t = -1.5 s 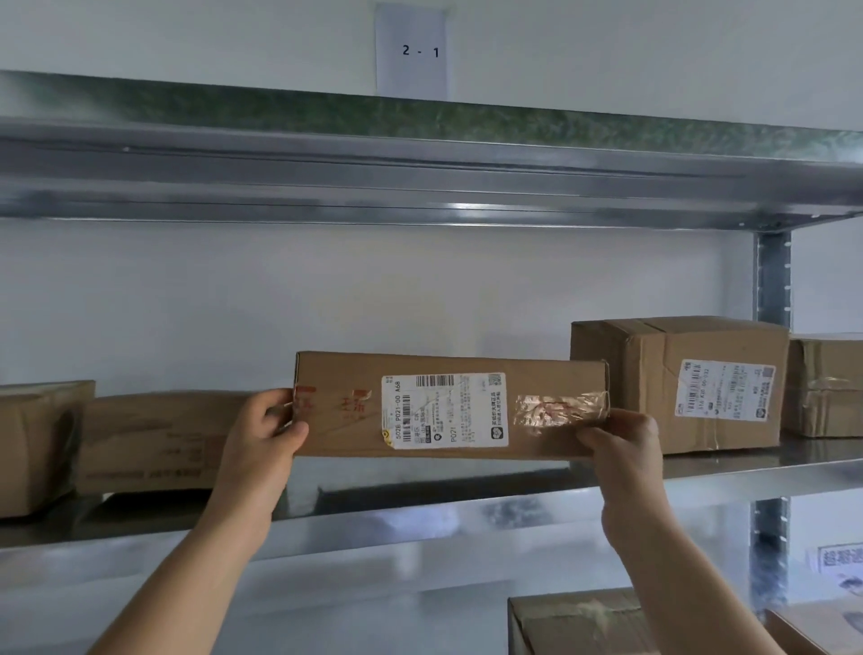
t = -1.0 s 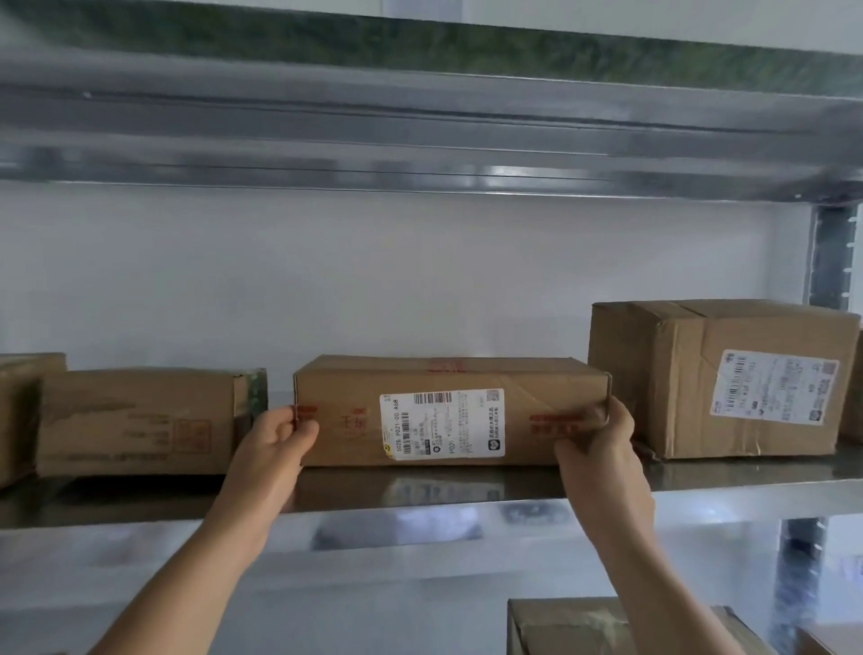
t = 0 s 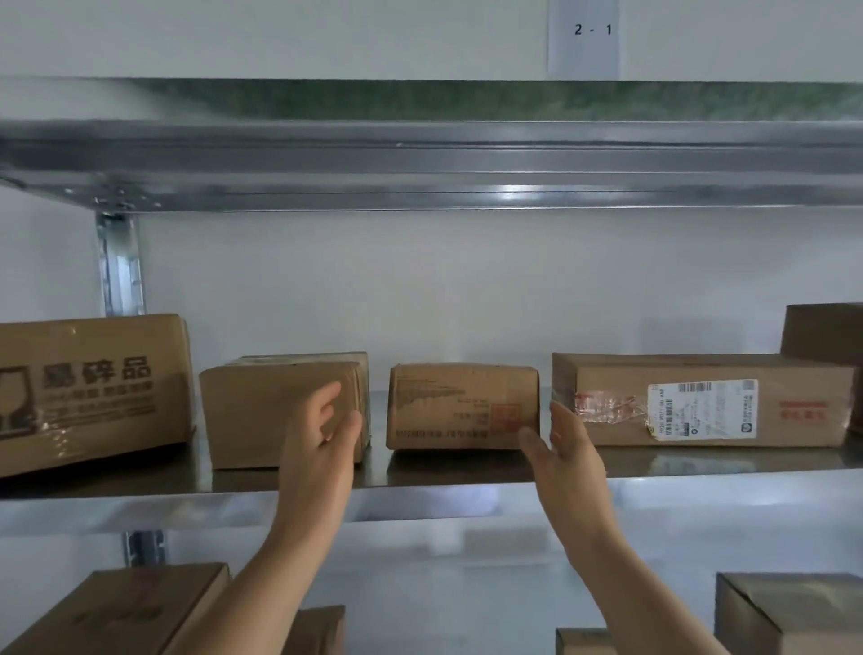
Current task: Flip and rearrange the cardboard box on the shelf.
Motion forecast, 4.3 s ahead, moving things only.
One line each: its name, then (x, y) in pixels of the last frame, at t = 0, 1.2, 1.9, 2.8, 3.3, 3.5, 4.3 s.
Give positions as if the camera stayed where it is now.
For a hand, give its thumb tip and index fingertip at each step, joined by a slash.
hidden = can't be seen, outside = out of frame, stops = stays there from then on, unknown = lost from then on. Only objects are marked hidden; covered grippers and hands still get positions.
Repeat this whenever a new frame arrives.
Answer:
small cardboard box with green tape: (462, 406) (451, 407) (456, 386) (449, 379) (479, 377) (477, 369) (442, 400)
left hand: (352, 408)/(341, 377) (379, 423)/(383, 395) (383, 402)/(372, 377) (438, 410)/(419, 351) (386, 388)/(389, 356) (373, 378)/(367, 345) (395, 404)/(374, 358)
right hand: (525, 428)/(547, 398) (518, 434)/(506, 421) (506, 386)/(525, 407) (460, 377)/(458, 362) (545, 373)/(526, 366) (564, 369)/(540, 361) (525, 374)/(502, 381)

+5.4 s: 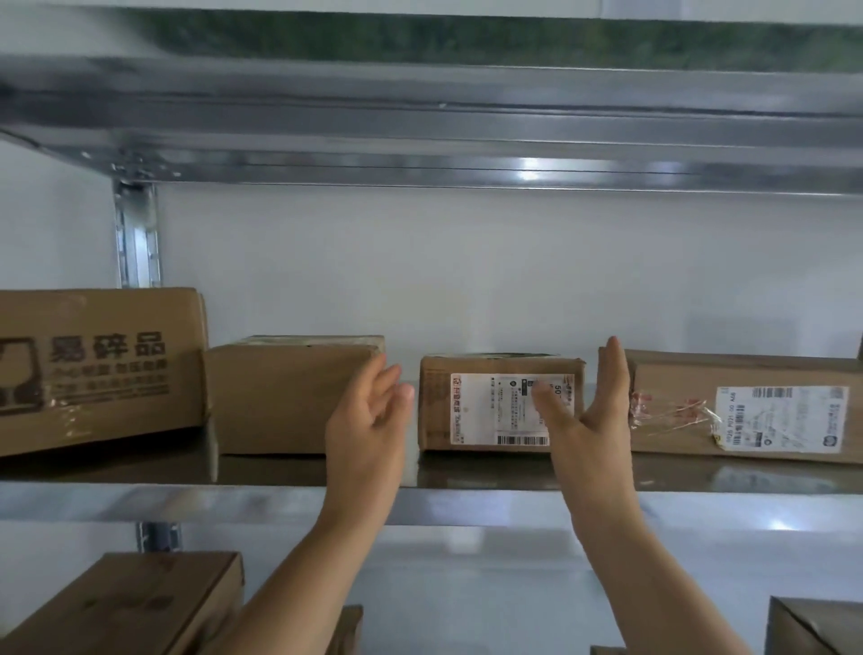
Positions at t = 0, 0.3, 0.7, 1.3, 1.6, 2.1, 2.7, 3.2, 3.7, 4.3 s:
small cardboard box with clear tape: (291, 396) (291, 396) (291, 396) (291, 396) (286, 398) (274, 397) (273, 383) (244, 358) (282, 362) (186, 376)
left hand: (404, 384)/(386, 348) (227, 371)/(227, 343) (164, 376)/(177, 354) (181, 371)/(214, 362) (177, 366)/(221, 370) (163, 390)/(188, 398) (131, 401)/(203, 362) (104, 410)/(155, 298) (159, 461)/(136, 276) (236, 454)/(189, 286)
right hand: (536, 380)/(609, 328) (420, 371)/(466, 315) (327, 390)/(388, 370) (315, 381)/(381, 363) (342, 381)/(372, 374) (321, 407)/(358, 402) (343, 379)/(364, 380) (357, 379)/(349, 368) (338, 413)/(331, 392) (94, 357)/(272, 298)

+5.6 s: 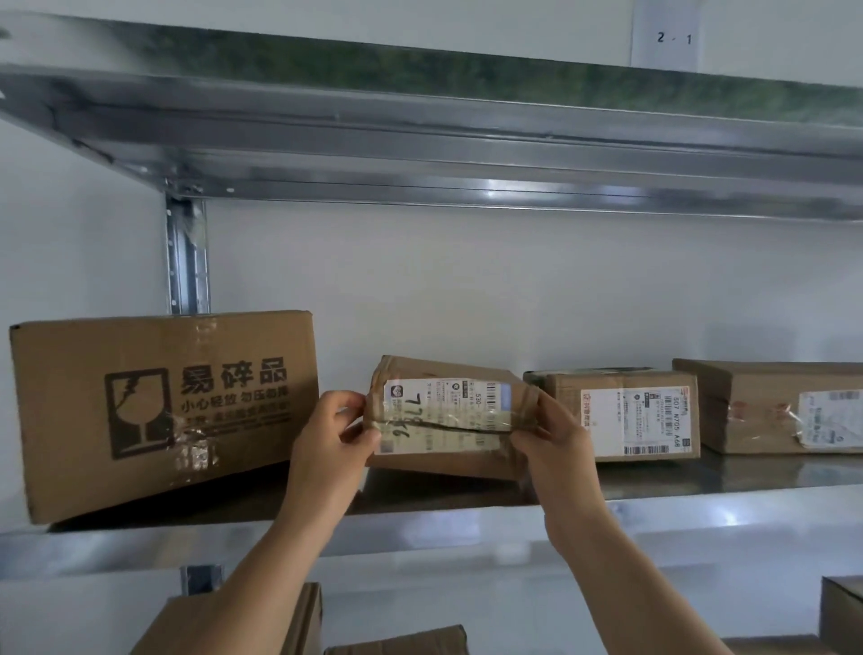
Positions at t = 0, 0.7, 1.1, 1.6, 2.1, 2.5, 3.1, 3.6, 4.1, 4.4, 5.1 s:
small cardboard box with clear tape: (446, 419) (402, 430) stops
large cardboard box with fragile symbol: (166, 411) (166, 411) (166, 411) (162, 404) (192, 406) (189, 386) (170, 349) (172, 350) (149, 351) (119, 361) outside
left hand: (375, 431)/(371, 410) (226, 406)/(223, 370) (7, 430)/outside (61, 460)/outside (56, 418)/(62, 387) (18, 409)/(45, 371) outside outside/(39, 360) outside/(9, 375) outside/(35, 376) outside
right hand: (520, 452)/(502, 401) (421, 425)/(454, 348) (221, 416)/(289, 364) (265, 374)/(340, 369) (286, 393)/(301, 399) (290, 389)/(325, 374) (308, 367)/(326, 365) (312, 383)/(348, 384) (303, 393)/(327, 392) (236, 384)/(258, 397) outside/(83, 357)

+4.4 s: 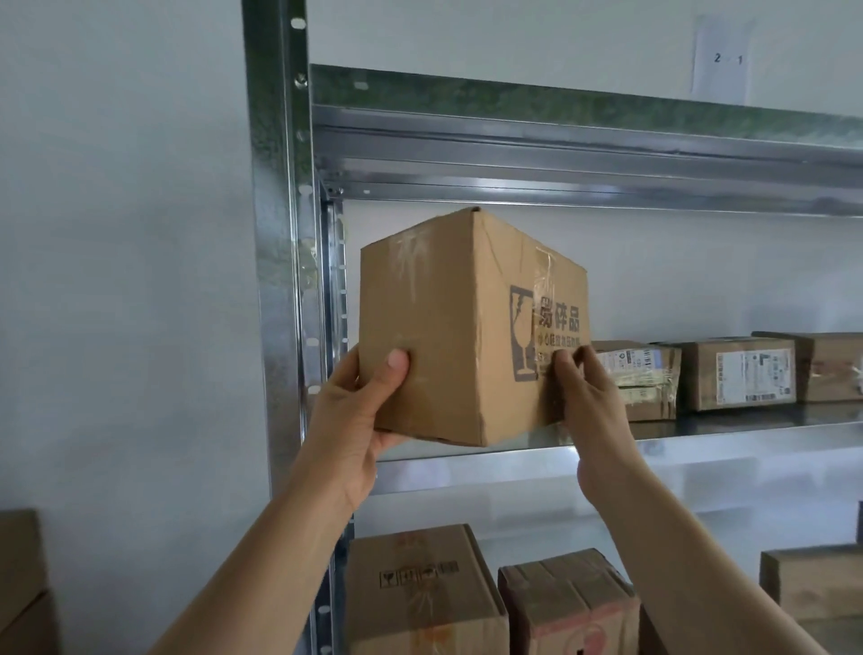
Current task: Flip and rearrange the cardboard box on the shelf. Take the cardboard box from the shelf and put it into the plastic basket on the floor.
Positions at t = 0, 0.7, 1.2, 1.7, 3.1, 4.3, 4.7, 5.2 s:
large cardboard box with fragile symbol: (472, 328) (484, 326) (505, 323) (486, 343) (616, 538) hidden hidden outside
left hand: (419, 355)/(404, 341) (446, 353)/(423, 310) (387, 332)/(383, 305) (385, 326)/(366, 318) outside/(468, 528) unknown
right hand: (562, 342)/(546, 355) (529, 346)/(521, 321) (614, 346)/(567, 337) (607, 365)/(540, 357) outside/(752, 615) unknown

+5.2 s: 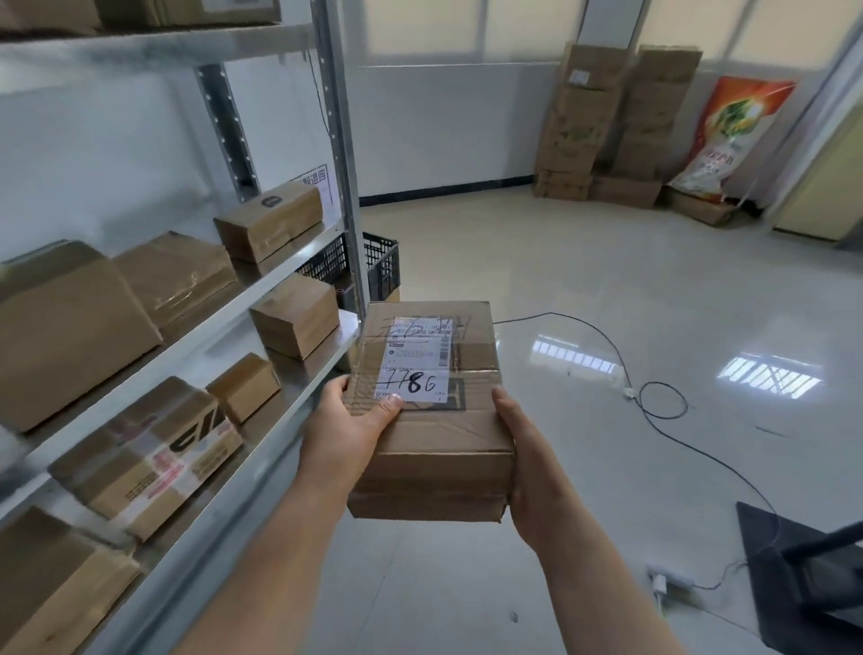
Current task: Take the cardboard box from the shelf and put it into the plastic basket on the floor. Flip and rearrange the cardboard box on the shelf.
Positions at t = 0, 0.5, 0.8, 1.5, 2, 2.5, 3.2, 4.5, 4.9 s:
large cardboard box with fragile symbol: (427, 405) (489, 259) (479, 227) (418, 184) (380, 187) (347, 220) (335, 269) stops
left hand: (399, 388)/(358, 369) (439, 248)/(435, 255) (439, 219)/(441, 227) (393, 182)/(389, 192) (361, 182)/(354, 197) (334, 217)/(330, 233) (322, 266)/(326, 282) (364, 223)/(344, 226) (392, 192)/(367, 188)
right hand: (487, 388)/(474, 398) (524, 243)/(506, 259) (504, 213)/(493, 226) (432, 166)/(432, 189) (389, 181)/(387, 191) (363, 219)/(357, 222) (360, 268)/(347, 271) (364, 218)/(350, 215) (395, 182)/(374, 177)

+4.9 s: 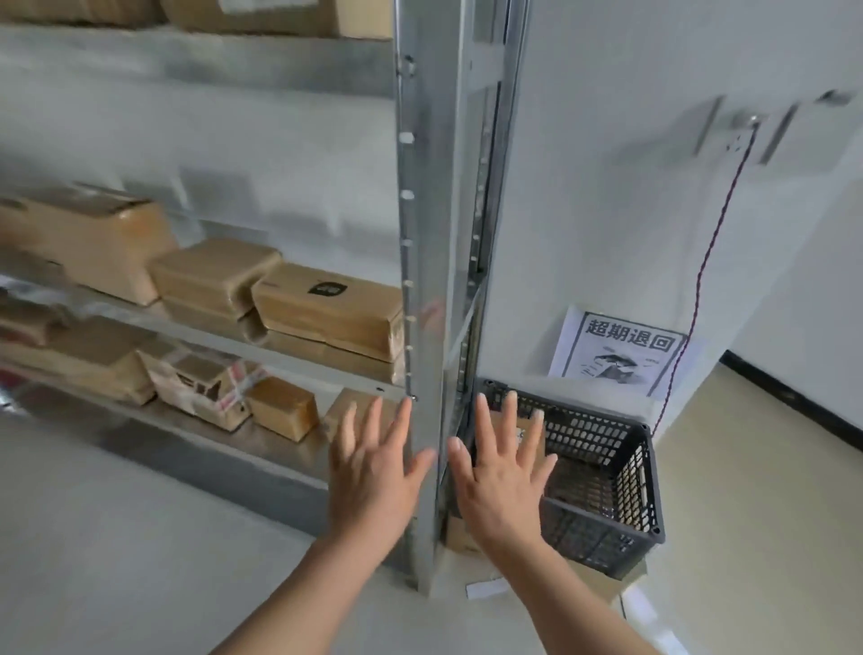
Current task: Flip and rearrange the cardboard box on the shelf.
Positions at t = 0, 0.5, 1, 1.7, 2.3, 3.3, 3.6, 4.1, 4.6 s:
left hand: (435, 438)/(405, 384) (90, 348)/outside outside outside outside outside outside outside outside
right hand: (453, 434)/(484, 391) (6, 308)/(90, 223) outside outside outside outside outside outside outside

